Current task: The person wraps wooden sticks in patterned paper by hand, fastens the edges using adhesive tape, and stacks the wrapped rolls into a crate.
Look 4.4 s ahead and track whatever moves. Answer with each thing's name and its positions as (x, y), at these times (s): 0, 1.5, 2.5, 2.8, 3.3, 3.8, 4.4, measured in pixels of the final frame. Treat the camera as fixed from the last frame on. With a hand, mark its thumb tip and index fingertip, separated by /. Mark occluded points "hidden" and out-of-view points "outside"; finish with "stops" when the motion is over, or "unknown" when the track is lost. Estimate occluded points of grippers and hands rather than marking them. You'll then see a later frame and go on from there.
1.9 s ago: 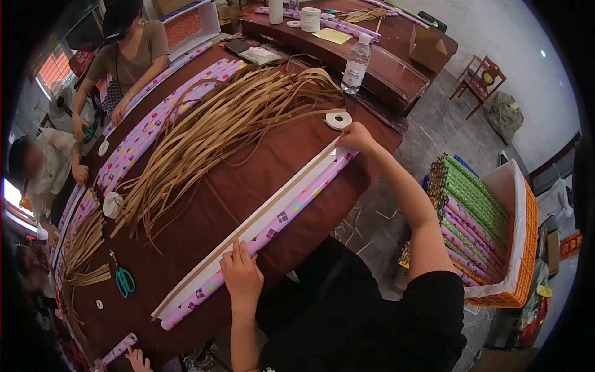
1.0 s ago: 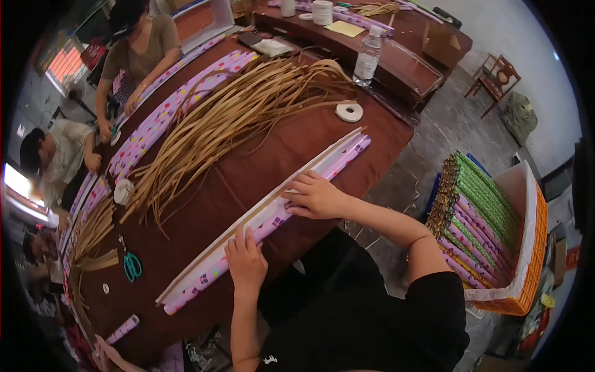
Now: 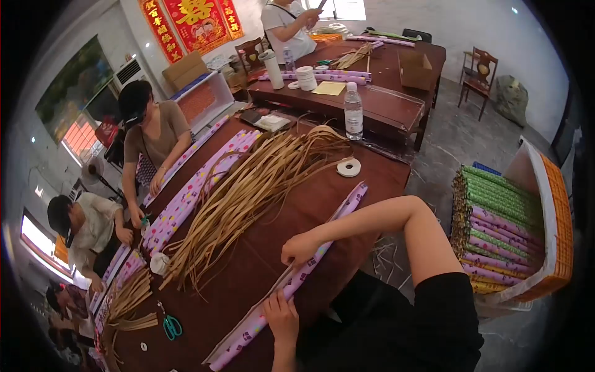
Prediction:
pink patterned wrapping paper roll: (296, 279) (287, 260) (283, 265) (283, 264) (276, 265) stops
left hand: (291, 299)/(281, 290) (262, 292)/(259, 274) (262, 292)/(258, 271) (262, 293)/(258, 272) (259, 291)/(255, 268) (265, 287)/(255, 268) unknown
right hand: (296, 272)/(298, 263) (293, 270)/(276, 266) (355, 183)/(359, 191) (352, 184)/(356, 190) (348, 183)/(353, 188) (348, 184)/(355, 191) (355, 184)/(364, 186)

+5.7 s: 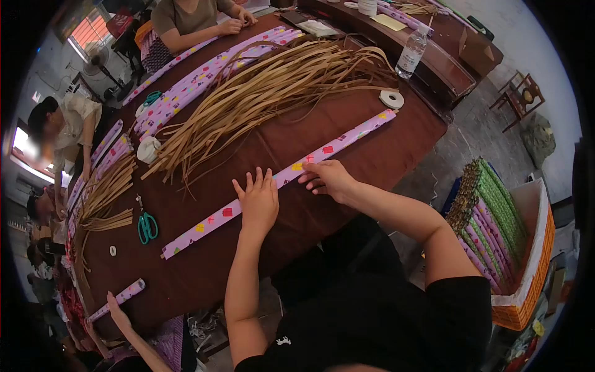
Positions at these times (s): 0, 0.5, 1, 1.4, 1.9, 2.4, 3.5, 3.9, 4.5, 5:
pink patterned wrapping paper roll: (284, 177) (284, 178) (285, 179) (283, 179) (286, 176) (291, 173) stops
right hand: (306, 164)/(304, 172) (301, 169)/(303, 174) (316, 175)/(303, 178) (320, 165)/(316, 171) (326, 168)/(326, 171) (347, 142)/(345, 150) (376, 126)/(373, 132) (375, 124)/(375, 128) (374, 125)/(376, 133) (374, 125)/(378, 136)

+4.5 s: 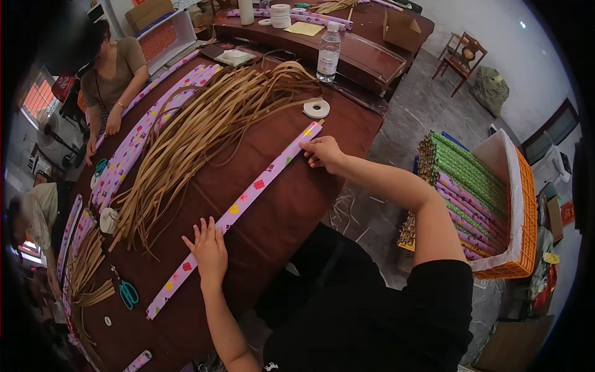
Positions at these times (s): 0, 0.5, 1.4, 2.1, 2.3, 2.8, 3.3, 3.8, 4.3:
right hand: (300, 143)/(305, 150) (300, 144)/(307, 153) (290, 177)/(270, 167) (271, 211)/(244, 192) (264, 221)/(238, 202) (267, 223)/(239, 203) (265, 206)/(251, 175) (308, 144)/(308, 116) (301, 140)/(316, 110)

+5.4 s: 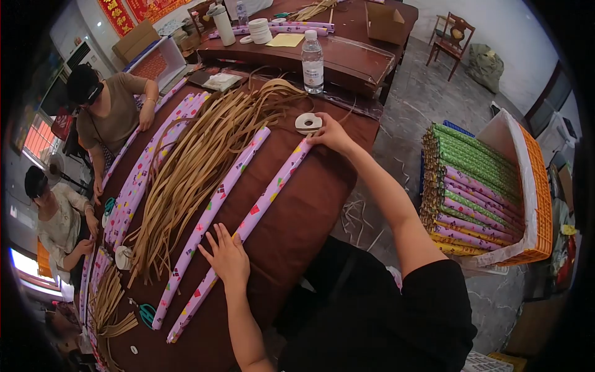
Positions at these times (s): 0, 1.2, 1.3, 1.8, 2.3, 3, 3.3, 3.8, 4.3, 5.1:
pink patterned wrapping paper roll: (243, 232) (232, 242) (235, 242) (230, 245) (224, 257) (229, 248) (231, 244) (230, 246) (232, 243) (239, 235)
right hand: (305, 138)/(312, 114) (302, 167)/(303, 136) (299, 166)/(302, 136) (254, 256)/(238, 220) (252, 273)/(233, 243) (273, 191)/(270, 160) (275, 181)/(269, 155) (286, 157)/(287, 132) (307, 145)/(312, 129) (301, 152)/(309, 130)

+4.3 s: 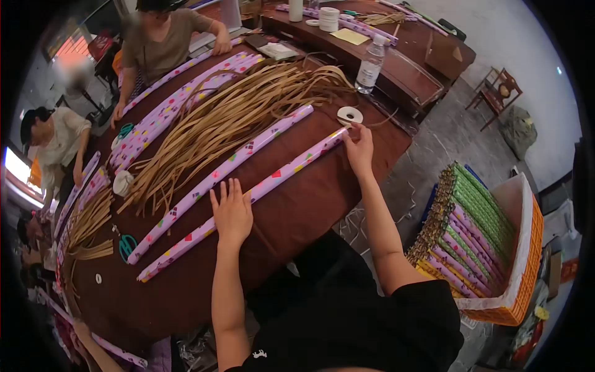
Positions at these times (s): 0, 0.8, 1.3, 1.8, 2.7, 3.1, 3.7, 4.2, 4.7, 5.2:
pink patterned wrapping paper roll: (244, 200) (251, 196) (250, 196) (245, 198) (241, 202) (230, 213) (219, 221) stops
right hand: (345, 135)/(355, 122) (337, 138)/(350, 123) (330, 141)/(358, 113) (320, 156)/(345, 129) (266, 197)/(270, 160) (253, 197)/(244, 182) (252, 193)/(248, 182) (251, 192)/(248, 181) (252, 191)/(250, 180) (180, 265)/(158, 252)

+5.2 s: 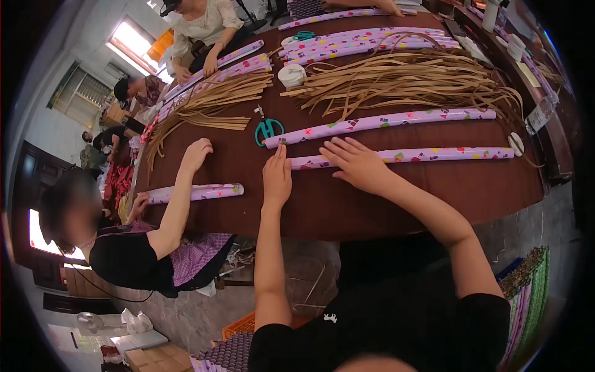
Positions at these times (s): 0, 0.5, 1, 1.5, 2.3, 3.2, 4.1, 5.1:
pink patterned wrapping paper roll: (396, 156) (388, 157) (366, 159) (370, 161) (407, 160) (415, 160) (409, 157) (407, 158)
left hand: (288, 160)/(283, 145) (288, 161)/(283, 146) (290, 163)/(278, 146) (294, 162)/(276, 146) (299, 171)/(288, 156) (341, 166)/(331, 146) unknown
right hand: (335, 175)/(324, 149) (320, 172)/(299, 160) (320, 177)/(301, 160) (333, 182)/(313, 160) (402, 170)/(393, 148) (398, 150)/(396, 140) (382, 162)/(389, 143) (368, 164)/(386, 132)

